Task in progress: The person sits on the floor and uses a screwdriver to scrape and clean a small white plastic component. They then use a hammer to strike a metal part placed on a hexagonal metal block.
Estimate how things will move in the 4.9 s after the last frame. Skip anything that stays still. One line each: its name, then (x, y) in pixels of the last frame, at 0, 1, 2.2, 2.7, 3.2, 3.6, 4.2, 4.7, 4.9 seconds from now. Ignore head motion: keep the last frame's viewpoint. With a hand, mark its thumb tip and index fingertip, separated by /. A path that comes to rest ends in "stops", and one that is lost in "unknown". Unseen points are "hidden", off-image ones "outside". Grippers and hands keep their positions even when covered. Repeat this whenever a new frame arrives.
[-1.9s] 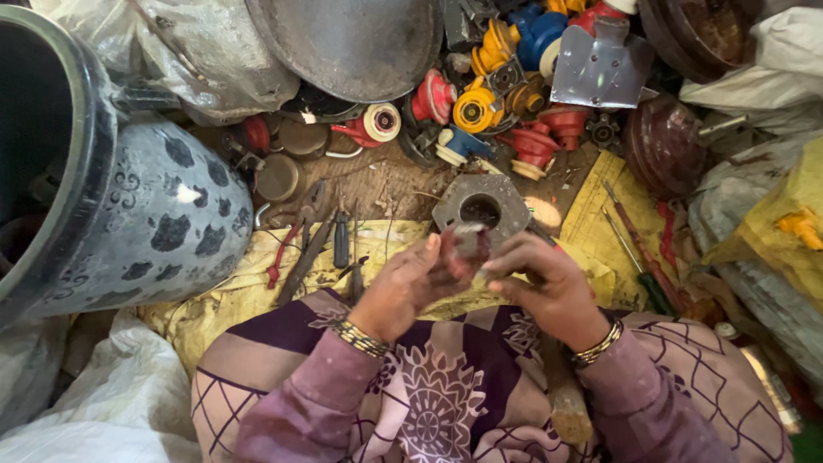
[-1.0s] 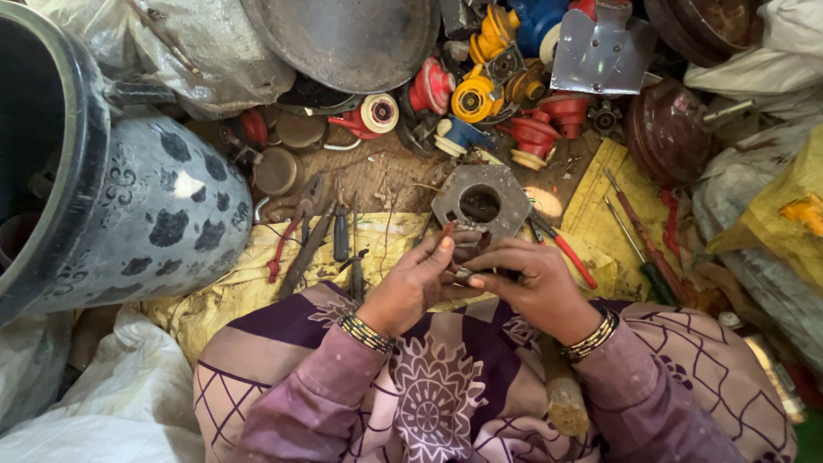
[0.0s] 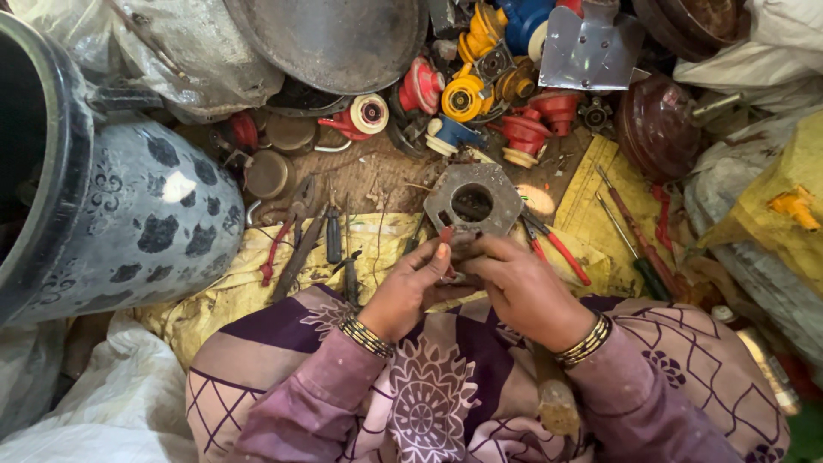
small red and metal component with white plastic plate: (459, 250) (455, 247) (461, 249) (450, 242) (463, 261) (456, 249) (466, 272) (465, 258) (468, 261)
left hand: (441, 251)/(464, 241) (437, 239)/(466, 243) (446, 249)/(465, 240) (436, 236)/(459, 227) (452, 257)/(473, 247) (436, 243)/(463, 242) (455, 262)/(481, 253) (444, 246)/(468, 246) (457, 252)/(474, 259)
right hand: (490, 283)/(465, 268) (467, 273)/(461, 247) (454, 296)/(462, 251) (474, 272)/(465, 251) (477, 269)/(486, 255) (462, 284)/(456, 255) (469, 279)/(476, 271) (460, 310)/(470, 272) (456, 321)/(475, 282)

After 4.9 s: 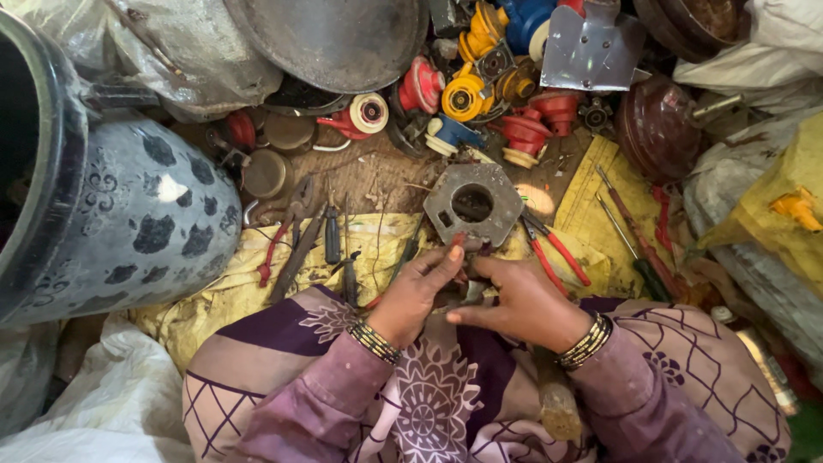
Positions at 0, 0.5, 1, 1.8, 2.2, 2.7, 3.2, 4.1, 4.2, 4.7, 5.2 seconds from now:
small red and metal component with white plastic plate: (467, 260) (463, 250) (453, 242) (467, 248) (464, 258) (467, 264) (442, 256) (331, 195) (342, 202) (367, 225) (333, 218)
long green-handled screwdriver: (634, 253) (634, 253) (634, 253) (634, 253) (634, 253) (634, 253) (634, 253) (634, 253) (634, 253) (534, 238) (579, 210)
small silver metal piece: (473, 291) (477, 276) (461, 256) (557, 156) hidden hidden hidden hidden hidden hidden hidden
left hand: (456, 251)/(473, 258) (448, 243)/(471, 247) (434, 235)/(452, 234) (436, 239)/(470, 225) (465, 267)/(465, 235) (463, 270)/(473, 244) (433, 240)/(446, 227) (293, 183)/(307, 179) (303, 195)/(308, 220) (343, 196)/(355, 194) (304, 197)/(333, 175)
right hand: (455, 320)/(474, 281) (451, 304)/(468, 261) (481, 267)/(466, 240) (572, 206)/(594, 173) (485, 266)/(482, 240) (489, 260)/(486, 253) (660, 192)/(662, 197) (620, 216)/(637, 215) (602, 211)/(616, 208) (536, 234)/(560, 223) (551, 229)/(555, 233)

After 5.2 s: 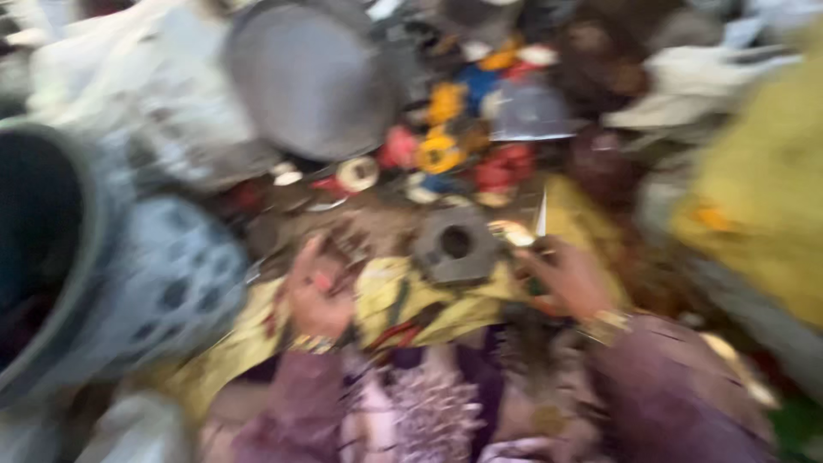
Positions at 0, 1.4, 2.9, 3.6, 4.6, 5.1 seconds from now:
small red and metal component with white plastic plate: (337, 261) (325, 278) (439, 293) (444, 299) (444, 301) (448, 304)
long green-handled screwdriver: (541, 238) (426, 302) (489, 243) (494, 272) (491, 241) (490, 239)
left hand: (313, 245)/(336, 225) (284, 277)/(304, 250) (410, 273)/(447, 256) (417, 276)/(455, 270) (423, 275)/(456, 262) (433, 282)/(462, 270)
right hand: (526, 259)/(532, 263) (469, 335)/(447, 306) (464, 308)/(468, 279) (467, 307)/(485, 301) (468, 303)/(472, 277) (468, 301)/(470, 276)

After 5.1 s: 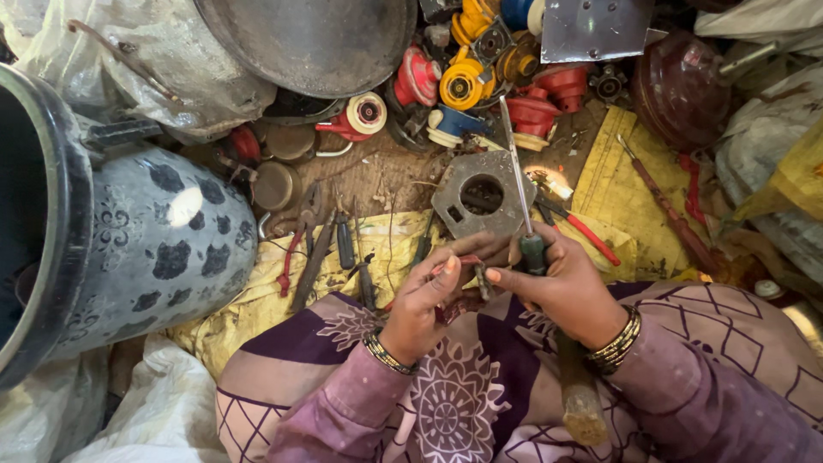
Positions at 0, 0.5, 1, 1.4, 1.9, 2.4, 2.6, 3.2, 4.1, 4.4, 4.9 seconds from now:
long green-handled screwdriver: (523, 206) (533, 207) (522, 209) (524, 209) (513, 222) (526, 207) (524, 208) (508, 216) (504, 242) (518, 219) (507, 220)
left hand: (450, 257)/(486, 237) (435, 247)/(486, 236) (446, 257)/(479, 233) (456, 262)/(487, 242) (461, 275)/(493, 251) (428, 248)/(482, 243) (430, 243)/(484, 241) (432, 244)/(483, 242) (436, 247)/(483, 250) (438, 249)/(496, 264) (480, 267)/(486, 244)
right hand: (493, 274)/(496, 242) (499, 277)/(517, 262) (492, 278)/(502, 250) (497, 282)/(498, 244) (499, 283)/(507, 260) (496, 269)/(509, 257) (494, 267)/(506, 253) (489, 289)/(505, 267) (493, 286)/(493, 257) (496, 288)/(503, 267) (497, 263)/(493, 258)

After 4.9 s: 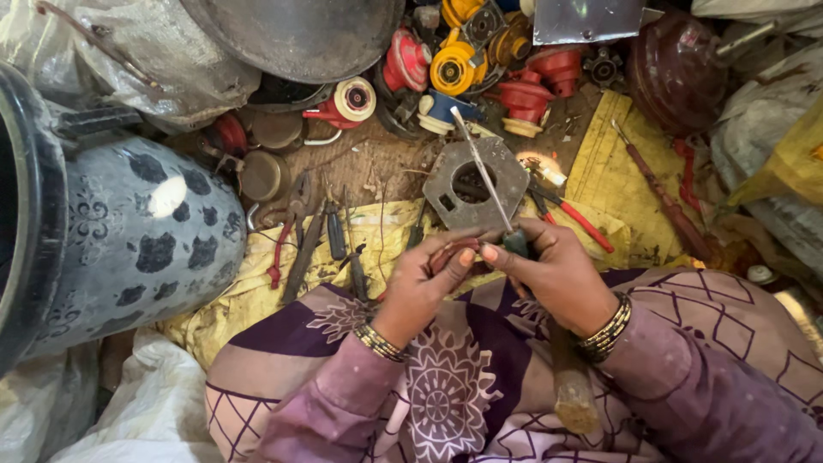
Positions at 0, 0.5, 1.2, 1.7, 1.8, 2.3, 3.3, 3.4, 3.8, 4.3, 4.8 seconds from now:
small red and metal component with white plastic plate: (460, 255) (460, 254) (448, 250) (440, 247) (449, 247) (456, 243) (469, 256) (471, 258) (478, 279) (466, 246) (448, 244)
long green-handled screwdriver: (498, 206) (523, 207) (537, 193) (539, 229) (503, 229) (516, 234) (524, 209) (522, 209) (519, 221) (530, 247) (482, 289)
left hand: (471, 255)/(477, 231) (461, 254)/(458, 237) (525, 309)/(536, 311) (412, 229)/(432, 224) (424, 231)/(438, 223) (447, 234)/(454, 228) (465, 256)/(462, 246) (461, 255)/(460, 244) (462, 272)/(461, 260) (433, 218)/(487, 230) (445, 231)/(450, 209)
right hand: (487, 250)/(483, 246) (492, 247)/(490, 243) (506, 219)/(505, 223) (486, 260)/(487, 231) (470, 270)/(476, 233) (486, 244)/(481, 241) (494, 244)/(499, 250) (494, 245)/(499, 252) (486, 256)/(491, 269) (489, 251)/(496, 244) (468, 284)/(469, 264)

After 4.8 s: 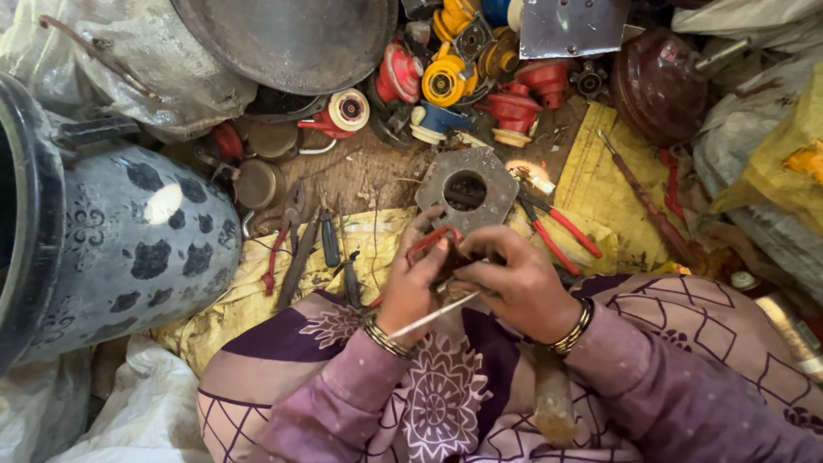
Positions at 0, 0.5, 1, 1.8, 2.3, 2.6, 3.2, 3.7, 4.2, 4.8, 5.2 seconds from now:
small red and metal component with white plastic plate: (440, 252) (453, 251) (430, 246) (340, 244) (333, 249) (336, 250) (345, 256) stops
long green-handled screwdriver: (473, 296) (488, 294) (584, 214) (430, 275) (438, 278) (438, 279) (432, 284) stops
left hand: (437, 240)/(442, 218) (459, 249)/(464, 229) (431, 230)/(438, 226) (298, 203)/(332, 225) (301, 206)/(348, 208) (309, 210)/(354, 208) (327, 215)/(346, 227) (324, 217)/(342, 227) (324, 215)/(345, 227) (328, 217)/(345, 227) (331, 217)/(348, 226)
right hand: (460, 292)/(461, 272) (466, 283)/(473, 273) (548, 192)/(555, 185) (462, 308)/(427, 275) (473, 308)/(437, 274) (472, 311)/(436, 276) (477, 312)/(425, 283) (479, 307)/(425, 283) (458, 312)/(422, 284) (449, 316)/(417, 285) (450, 318)/(419, 285)

